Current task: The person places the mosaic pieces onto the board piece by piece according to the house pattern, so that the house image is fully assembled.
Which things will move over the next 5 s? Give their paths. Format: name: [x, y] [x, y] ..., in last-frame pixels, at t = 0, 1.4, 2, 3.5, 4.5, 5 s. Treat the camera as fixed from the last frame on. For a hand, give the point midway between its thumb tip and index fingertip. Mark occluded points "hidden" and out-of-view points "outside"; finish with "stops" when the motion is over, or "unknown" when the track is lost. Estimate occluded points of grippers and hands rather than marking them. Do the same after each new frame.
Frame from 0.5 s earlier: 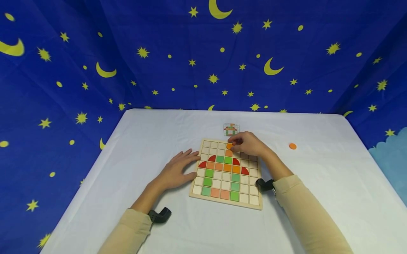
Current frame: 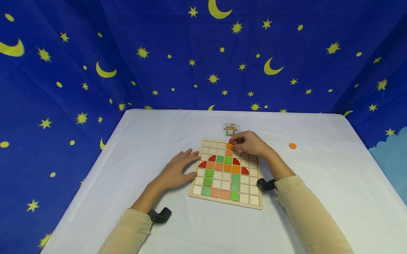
orange round mosaic piece: [293, 146] hidden [293, 145] [276, 145] [262, 144] [257, 143]
right hand: [229, 145] [276, 138] [290, 143] [273, 145] [260, 145] [254, 144]

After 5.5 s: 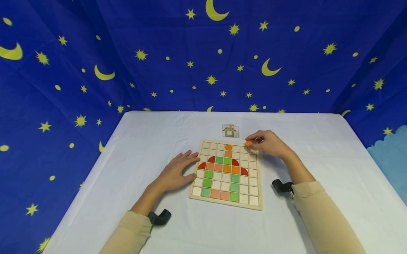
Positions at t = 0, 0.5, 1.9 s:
orange round mosaic piece: [249, 143] [242, 143] [236, 148]
right hand: [247, 144] [239, 144] [233, 148]

